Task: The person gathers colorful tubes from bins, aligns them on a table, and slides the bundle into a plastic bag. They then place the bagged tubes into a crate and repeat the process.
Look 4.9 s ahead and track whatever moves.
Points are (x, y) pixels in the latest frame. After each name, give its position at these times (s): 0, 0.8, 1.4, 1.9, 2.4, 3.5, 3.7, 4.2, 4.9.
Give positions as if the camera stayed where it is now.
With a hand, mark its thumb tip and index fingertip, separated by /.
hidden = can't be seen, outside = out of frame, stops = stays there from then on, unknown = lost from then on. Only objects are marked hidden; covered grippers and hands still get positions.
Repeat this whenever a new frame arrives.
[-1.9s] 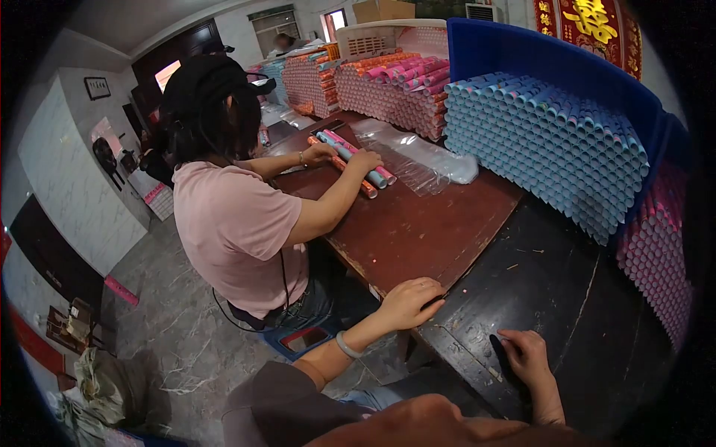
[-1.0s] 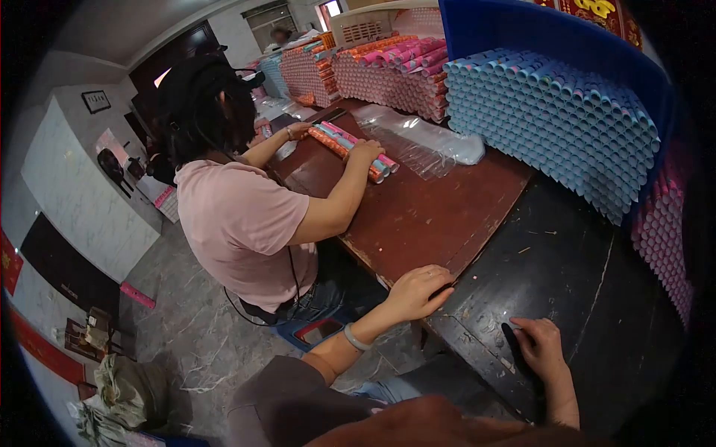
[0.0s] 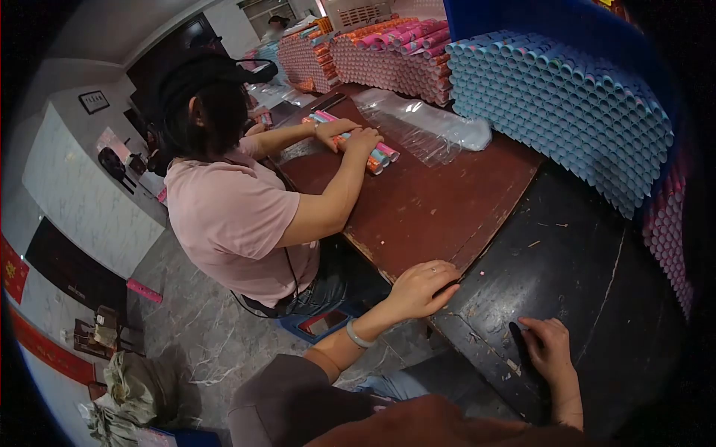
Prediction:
right hand: (525, 333)/(523, 320) (525, 333)/(523, 323) (524, 330)/(523, 317) (529, 325)/(526, 312) (511, 281)/(506, 261) (457, 189)/(459, 175) stops

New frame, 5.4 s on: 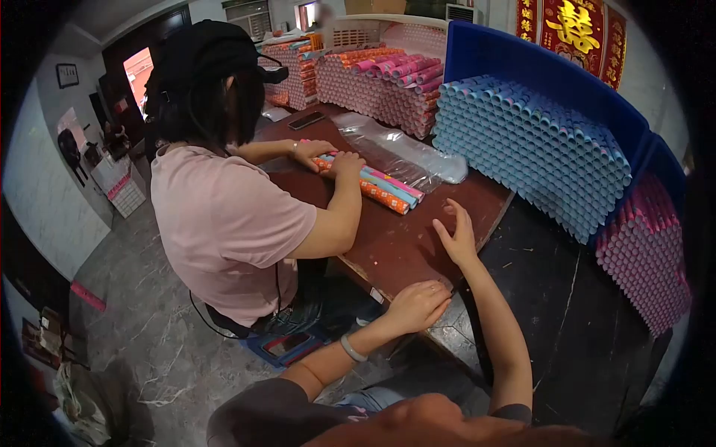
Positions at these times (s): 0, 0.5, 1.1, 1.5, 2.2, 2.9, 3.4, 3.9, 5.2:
bundle of orange, blue and pink tubes: (365, 180) (349, 173) (351, 172) (353, 176) (358, 180) (422, 214) (461, 273) (474, 294) (465, 279)
left hand: (448, 302)/(447, 295) (446, 303)/(449, 293) (443, 304)/(448, 294) (443, 303)/(446, 295) (445, 303)/(446, 296) (428, 281)/(422, 261) (446, 290)/(469, 235) (430, 286)/(451, 257) (422, 253)/(432, 238)
right hand: (436, 221)/(449, 198) (386, 218)/(409, 180) (386, 215)/(407, 189) (391, 219)/(409, 193) (397, 222)/(414, 198) (476, 267)/(487, 246) (514, 326)/(525, 298) (523, 348)/(536, 319) (513, 338)/(530, 311)

